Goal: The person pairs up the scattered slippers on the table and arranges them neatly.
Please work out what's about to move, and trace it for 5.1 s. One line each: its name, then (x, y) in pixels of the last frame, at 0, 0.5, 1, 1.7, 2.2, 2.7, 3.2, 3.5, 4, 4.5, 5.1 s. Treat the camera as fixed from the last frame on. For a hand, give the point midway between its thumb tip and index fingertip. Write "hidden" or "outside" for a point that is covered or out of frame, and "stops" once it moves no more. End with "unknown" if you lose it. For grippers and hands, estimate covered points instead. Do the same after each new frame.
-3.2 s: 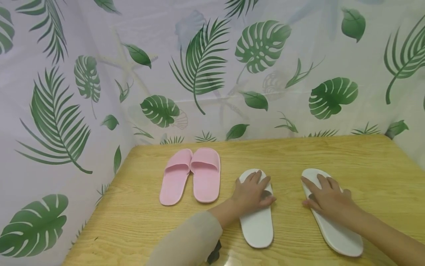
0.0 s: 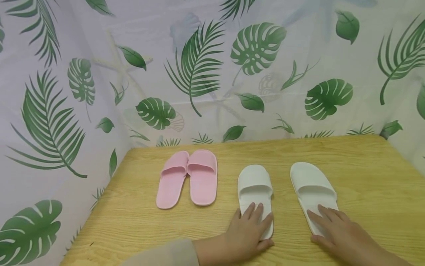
white slipper: (256, 201) (256, 201) (256, 200) (256, 199) (256, 198) (256, 197) (256, 194) (257, 193) (257, 192) (258, 189) (258, 187)
white slipper: (317, 201) (316, 200) (315, 199) (316, 199) (313, 197) (311, 195) (308, 193) (307, 191) (304, 189) (302, 187) (299, 183)
right hand: (307, 217) (307, 218) (308, 220) (308, 220) (306, 218) (303, 215) (300, 211) (299, 210) (298, 208) (296, 205) (293, 202)

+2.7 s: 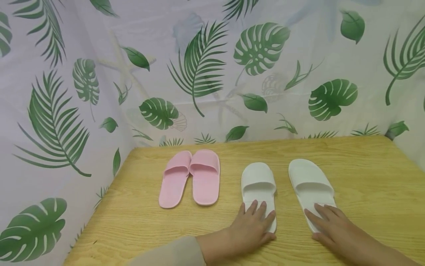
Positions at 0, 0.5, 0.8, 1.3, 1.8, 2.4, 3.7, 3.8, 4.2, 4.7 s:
white slipper: (259, 197) (259, 195) (259, 194) (259, 192) (260, 190) (261, 187) (263, 181) stops
white slipper: (314, 197) (312, 194) (310, 192) (308, 190) (305, 188) (303, 184) (297, 180) stops
left hand: (276, 216) (276, 214) (277, 213) (277, 210) (278, 208) (279, 204) (280, 197) stops
right hand: (306, 216) (303, 213) (302, 211) (301, 209) (299, 206) (296, 203) (291, 197) stops

